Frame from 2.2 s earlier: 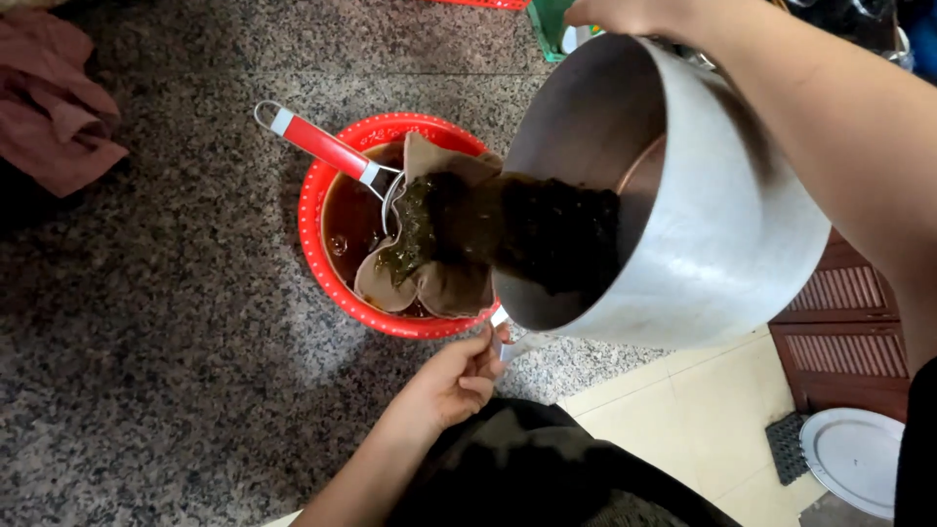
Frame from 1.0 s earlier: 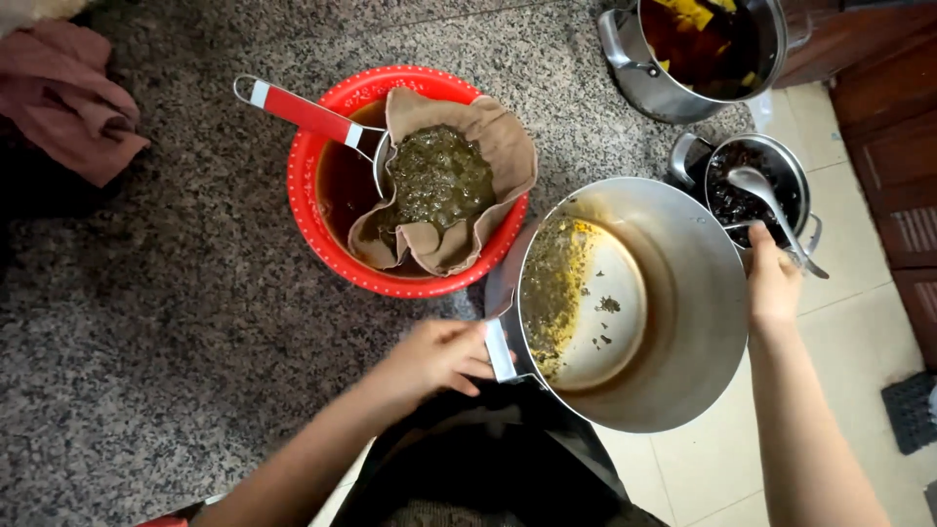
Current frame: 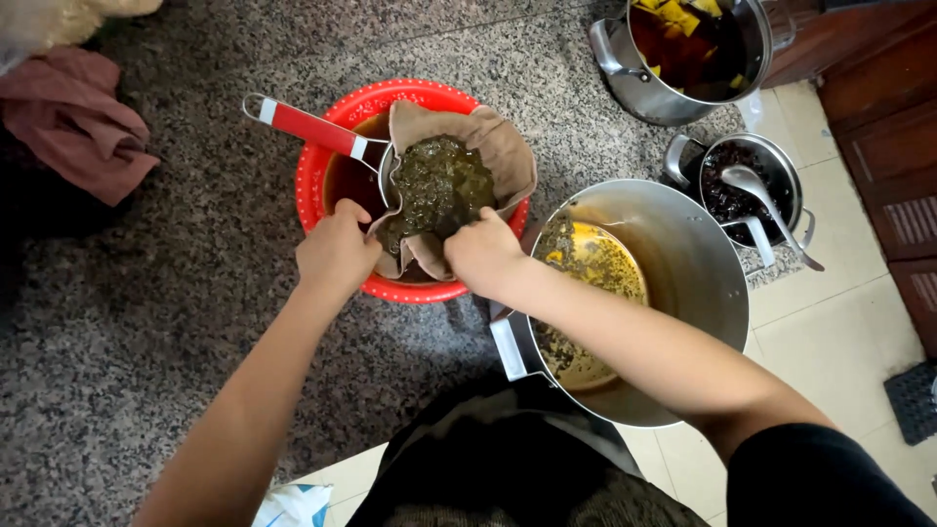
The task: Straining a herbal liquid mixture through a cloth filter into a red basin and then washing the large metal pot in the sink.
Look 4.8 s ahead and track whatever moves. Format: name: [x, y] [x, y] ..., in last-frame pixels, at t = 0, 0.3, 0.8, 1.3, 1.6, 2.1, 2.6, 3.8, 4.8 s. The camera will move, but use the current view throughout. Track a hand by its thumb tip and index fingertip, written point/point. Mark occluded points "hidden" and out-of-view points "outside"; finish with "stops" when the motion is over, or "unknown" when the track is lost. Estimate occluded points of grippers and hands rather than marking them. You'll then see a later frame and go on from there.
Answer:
brown cloth filter with herbs: [447, 186] [441, 189] [451, 179] [465, 186] [486, 178] [475, 197] [467, 184] [464, 217] [478, 198]
red-handled strainer: [359, 148] [359, 148] [359, 148] [359, 148] [359, 148] [388, 168] [375, 194] [381, 200] [437, 191]
left hand: [368, 240]/[356, 219] [372, 222]/[364, 211] [384, 193]/[383, 175] [389, 211]/[391, 198] [439, 213]/[437, 203] [361, 173]/[375, 146] [362, 223]/[359, 208] [370, 233]/[381, 182] [448, 290]/[439, 284]
right hand: [465, 263]/[472, 267] [506, 224]/[512, 221] [534, 176]/[538, 173] [519, 187]/[516, 180] [450, 235]/[450, 217] [451, 235]/[459, 235] [465, 218]/[472, 214] [457, 335]/[458, 336] [680, 301]/[680, 297]

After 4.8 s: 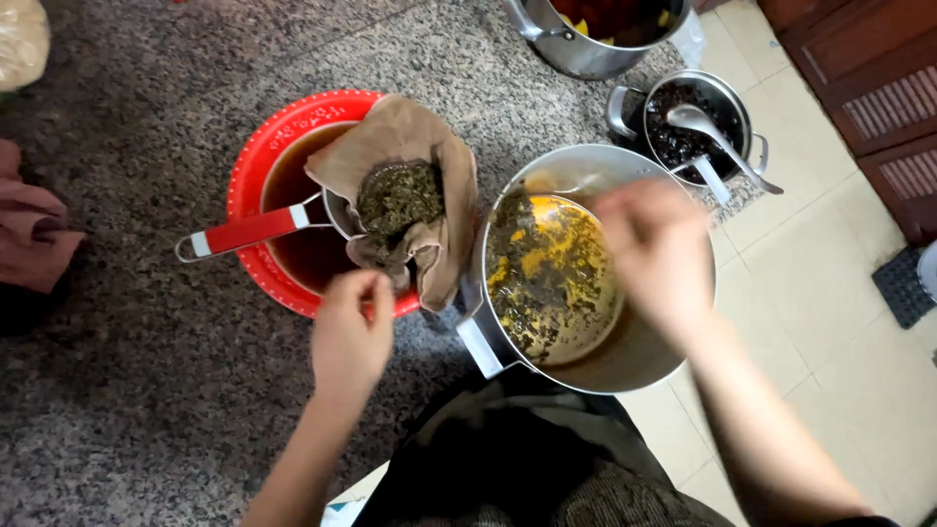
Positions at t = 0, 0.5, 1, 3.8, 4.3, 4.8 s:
large metal pot: [589, 269] [606, 251] [691, 213] [507, 97] [538, 78] [497, 90]
left hand: [388, 285]/[380, 281] [463, 313]/[475, 328] [473, 277]/[486, 294] [452, 267]/[463, 268] [464, 264]/[469, 264] [464, 251]/[464, 254]
right hand: [609, 213]/[608, 209] [731, 160]/[705, 182] [861, 35]/[848, 87] unknown

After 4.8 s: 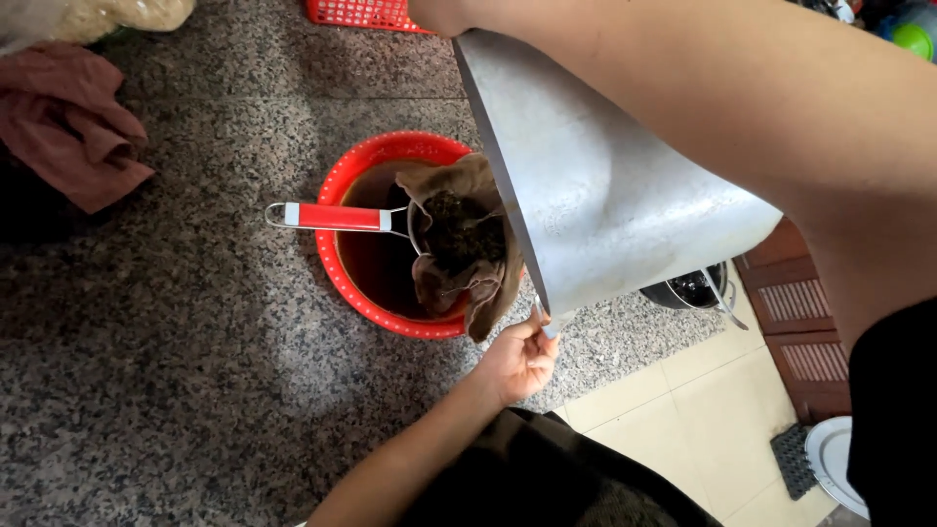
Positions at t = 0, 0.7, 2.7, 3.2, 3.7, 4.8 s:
large metal pot: [608, 183] [580, 181] [566, 174] [583, 161] [671, 183] outside
left hand: [541, 315]/[544, 316] [540, 305]/[545, 304] [539, 303]/[539, 294] [527, 294]/[537, 297] [469, 288]/[491, 296] outside/[809, 501]
right hand: [438, 35]/[439, 21] [392, 31]/[397, 25] unknown

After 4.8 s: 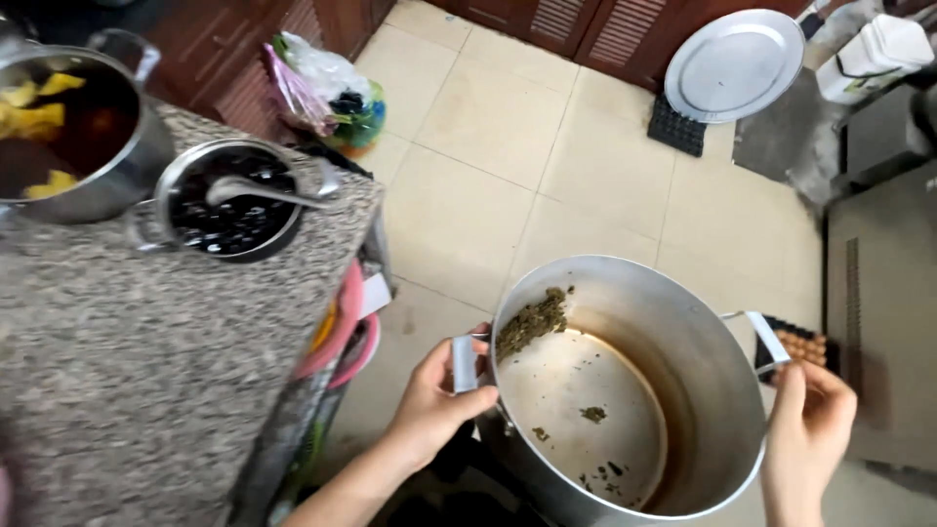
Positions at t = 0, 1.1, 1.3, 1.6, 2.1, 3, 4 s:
large metal pot: [627, 388] [459, 158] [383, 136] [309, 201] [248, 200] [310, 185] outside
left hand: [494, 396]/[486, 354] [347, 203]/[355, 196] [195, 199]/[200, 203] [158, 205]/[110, 198] [136, 158]/[71, 152] [167, 167]/[109, 166] [430, 94]/[427, 85]
right hand: [788, 381]/[784, 386] [487, 175]/[517, 144] [396, 119]/[424, 97] [310, 134]/[332, 130] [263, 140]/[254, 167] [317, 123]/[325, 138] outside

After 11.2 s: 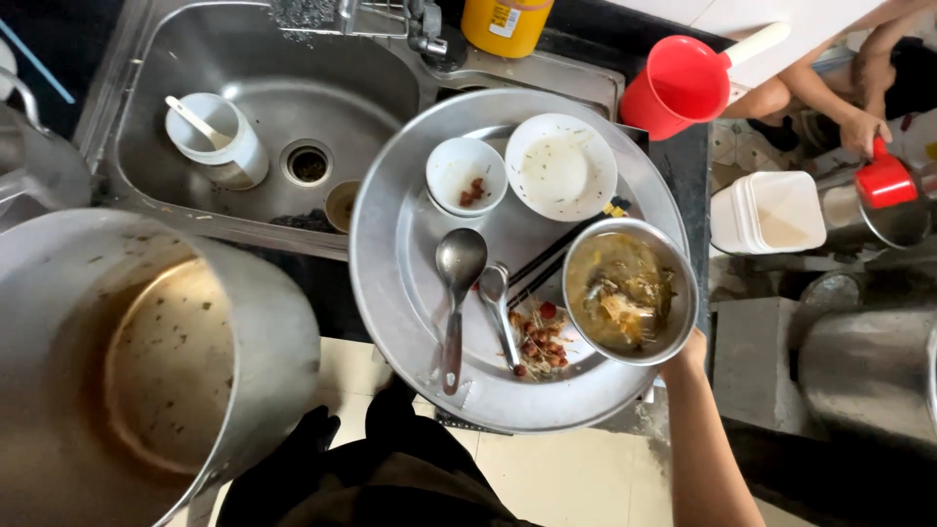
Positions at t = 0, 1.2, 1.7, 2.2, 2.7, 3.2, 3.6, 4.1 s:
large metal pot: [146, 366] [167, 250] [206, 198] [216, 140] [223, 102] [232, 113] [232, 116] [204, 107]
chrome faucet: [417, 26] [417, 26] [417, 26] outside [469, 1] [463, 5] outside outside
left hand: [16, 498]/[35, 466] [173, 373]/[211, 362] [166, 286]/[194, 292] [171, 232]/[158, 207] [217, 189]/[137, 187] [227, 188]/[149, 183] [233, 190]/[145, 175] [234, 196]/[132, 177]
right hand: [675, 311]/[666, 305] [729, 369]/[687, 353] [569, 289]/[570, 284] [358, 12]/[360, 3] [480, 48]/[476, 51] [470, 63]/[481, 59] [384, 31]/[356, 22] [396, 58]/[333, 60]

